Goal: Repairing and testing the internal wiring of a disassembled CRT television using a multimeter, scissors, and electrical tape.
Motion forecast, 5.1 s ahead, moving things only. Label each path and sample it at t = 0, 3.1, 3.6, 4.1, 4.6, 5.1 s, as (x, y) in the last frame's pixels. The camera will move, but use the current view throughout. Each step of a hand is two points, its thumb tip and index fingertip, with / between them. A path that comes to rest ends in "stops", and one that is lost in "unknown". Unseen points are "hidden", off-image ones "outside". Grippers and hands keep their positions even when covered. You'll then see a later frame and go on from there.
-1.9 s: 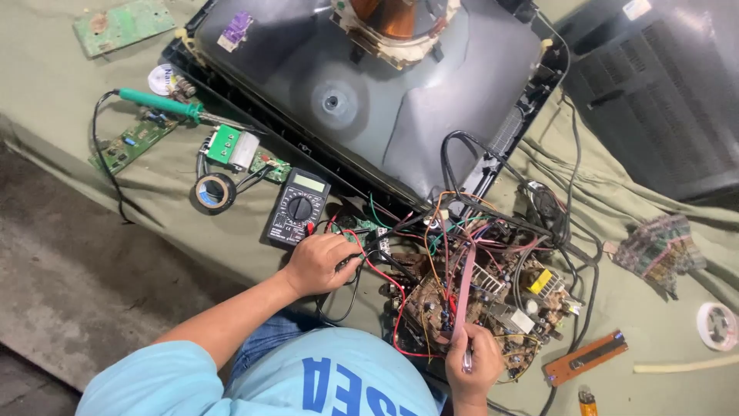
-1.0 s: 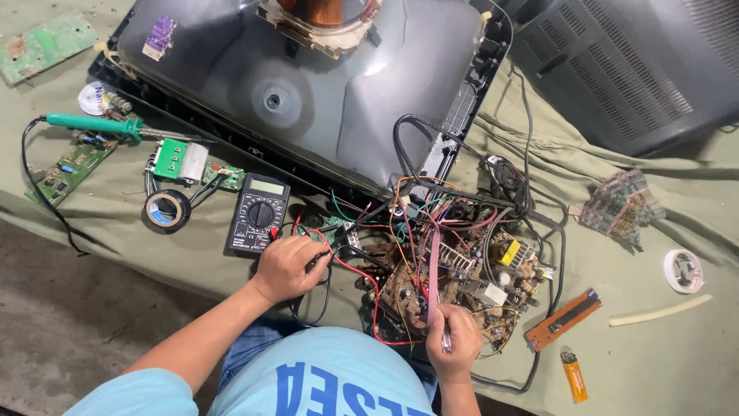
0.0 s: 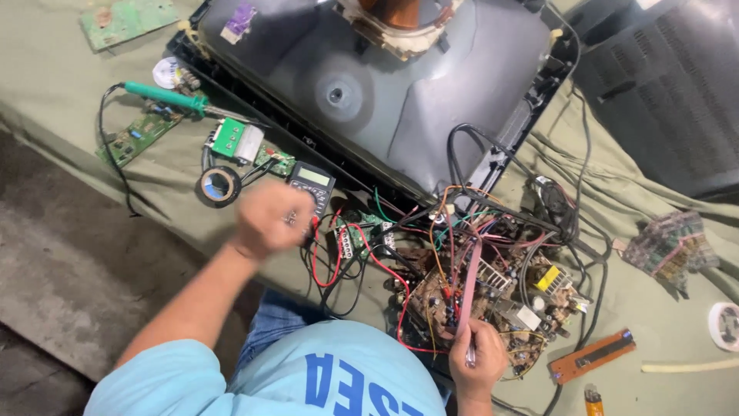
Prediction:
large metal scissors: hidden hidden (154, 112) (235, 175) (386, 257) (415, 306)
right hand: (466, 323)/(458, 328) (440, 311)/(455, 306) (442, 310)/(455, 305) (449, 341)/(466, 309) (385, 316)/(423, 288) (389, 315)/(423, 285)

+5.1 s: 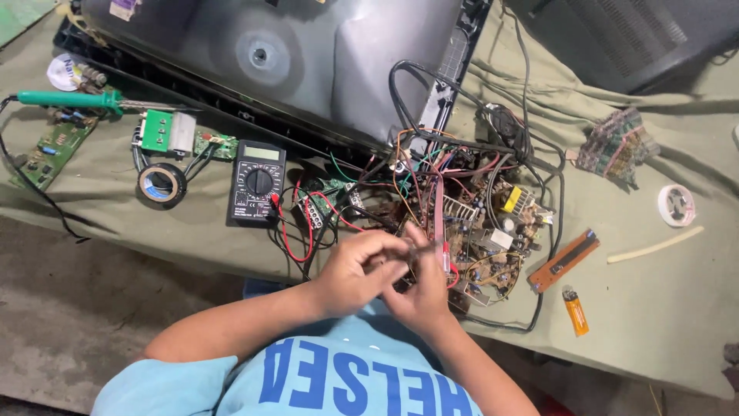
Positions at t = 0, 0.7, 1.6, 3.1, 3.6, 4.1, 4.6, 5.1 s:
large metal scissors: (398, 257) (431, 293) (425, 284) (436, 289) (445, 284) (431, 289) (434, 293) (425, 290)
green wire: (344, 171) (345, 174) (344, 176) (388, 180) (391, 182) (395, 185) stops
left hand: (403, 260)/(412, 251) (339, 171)/(323, 181) (340, 177)/(325, 182) (411, 235)/(412, 238) (410, 242)/(410, 246) (422, 250)/(411, 259) (427, 253)/(408, 265) (427, 253)/(414, 262)
right hand: (377, 272)/(402, 235) (408, 315)/(406, 276) (398, 321)/(407, 273) (417, 318)/(442, 303) (425, 311)/(447, 292) (405, 348)/(426, 269) (426, 367)/(423, 285) (406, 321)/(413, 315)

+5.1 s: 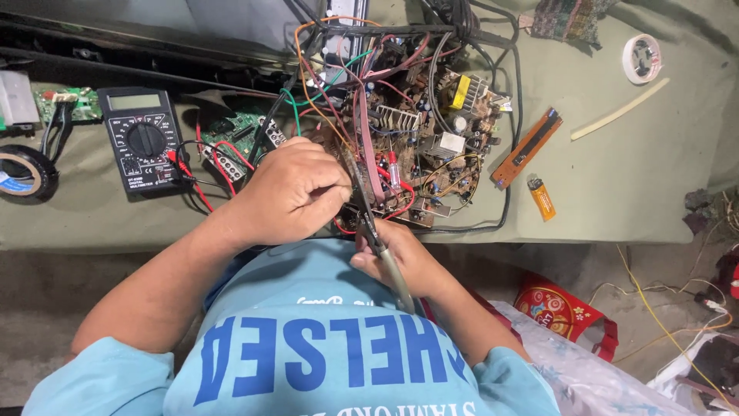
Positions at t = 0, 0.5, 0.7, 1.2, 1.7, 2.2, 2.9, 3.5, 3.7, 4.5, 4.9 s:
large metal scissors: (369, 224) (368, 223) (368, 224) (366, 222) (364, 219) (358, 222) (357, 218) (352, 216) (350, 217) (354, 219) (358, 209)
left hand: (351, 187)/(339, 201) (348, 192)/(352, 188) (350, 190)/(350, 188) (348, 189)/(347, 188) (340, 175)/(337, 177) (336, 168)/(334, 186) (335, 169)/(331, 187) (345, 174)/(337, 186) (345, 175)/(335, 189) (340, 180)/(336, 177) (331, 168)/(332, 168)
right hand: (353, 263)/(363, 253) (356, 253)/(356, 248) (357, 252)/(357, 245) (351, 249)/(352, 235) (371, 297)/(335, 205) (357, 298)/(332, 205) (354, 300)/(333, 207) (329, 242)/(336, 223) (336, 238)/(339, 230) (340, 238)/(341, 229) (336, 243)/(343, 215)

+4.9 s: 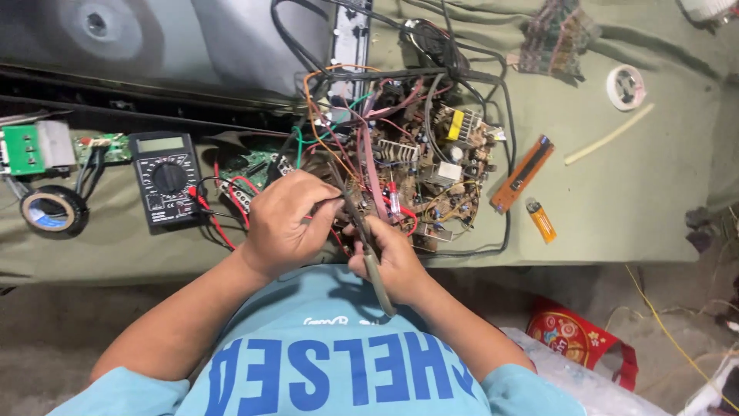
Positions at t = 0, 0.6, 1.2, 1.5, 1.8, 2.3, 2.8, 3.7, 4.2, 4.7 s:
large metal scissors: (363, 233) (348, 216) (339, 217) (344, 217) (345, 224) (338, 219) (352, 221) (347, 207) (349, 210) (370, 219)
green wire: (300, 146) (295, 143) (290, 146) (287, 150) (286, 152) (281, 147) stops
left hand: (337, 197)/(338, 196) (318, 187)/(321, 192) (311, 195)/(316, 203) (314, 198)/(322, 212) (321, 198)/(320, 217) (311, 183)/(319, 197) (306, 184)/(315, 188) (306, 188)/(318, 184) (313, 192)/(322, 193) (317, 194)/(326, 201)
right hand: (343, 266)/(349, 239) (326, 300)/(350, 210) (338, 247)/(357, 221) (354, 238)/(363, 224) (327, 248)/(350, 238) (351, 298)/(316, 220) (330, 289)/(341, 208) (330, 249)/(361, 190) (339, 248)/(361, 199) (351, 239)/(353, 230)

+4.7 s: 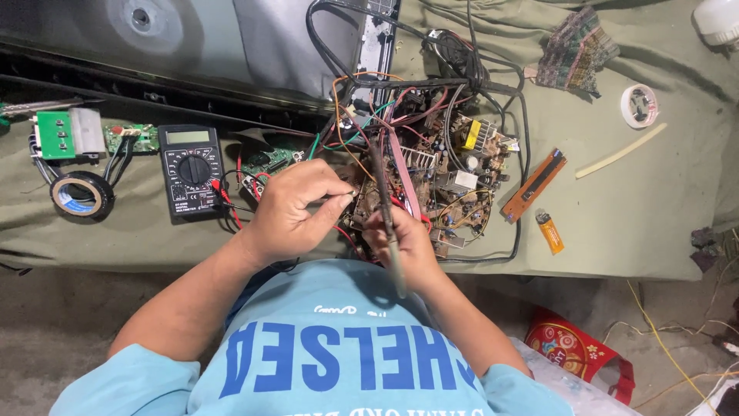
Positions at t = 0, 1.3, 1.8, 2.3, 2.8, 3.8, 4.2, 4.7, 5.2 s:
large metal scissors: (388, 220) (366, 216) (371, 217) (367, 223) (368, 229) (370, 226) (372, 224) (374, 227) (367, 220)
left hand: (345, 192)/(354, 199) (342, 182)/(341, 179) (341, 176)/(344, 185) (337, 177)/(341, 188) (341, 179)/(341, 195) (357, 189)/(353, 205) (354, 188)/(355, 201) (355, 188)/(356, 191) (343, 190)/(346, 183)
right hand: (368, 237)/(371, 229) (346, 272)/(371, 215) (375, 258)/(350, 235) (362, 289)/(346, 224) (350, 280)/(348, 237) (351, 264)/(335, 241) (381, 278)/(349, 232) (359, 297)/(355, 209) (343, 285)/(365, 212)

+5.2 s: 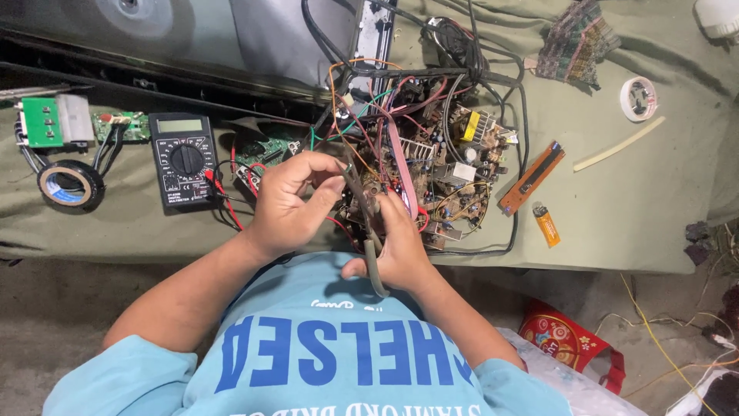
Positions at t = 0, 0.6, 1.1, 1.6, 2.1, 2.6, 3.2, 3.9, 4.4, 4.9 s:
large metal scissors: (365, 214) (364, 210) (361, 207) (356, 220) (366, 219) (385, 215) (382, 214) (373, 215) (397, 215) (408, 184)
green wire: (313, 140) (313, 148) (312, 143) (310, 136) (310, 136) (298, 135) (321, 128) (321, 128) (315, 134) (318, 138)
left hand: (341, 183)/(344, 176) (345, 191)/(355, 188) (342, 186)/(346, 189) (337, 178)/(332, 173) (330, 180)/(328, 178) (258, 164)/(265, 162) (310, 129)/(312, 122) (338, 166)/(343, 158) (350, 173)/(352, 169) (354, 182)/(362, 181)
right hand: (340, 280)/(362, 206) (331, 266)/(374, 197) (329, 270)/(362, 203) (345, 264)/(338, 229) (346, 247)/(350, 235) (360, 244)/(363, 228) (358, 240)/(362, 224) (353, 253)/(356, 228) (368, 249)/(369, 213) (367, 181)/(376, 172)

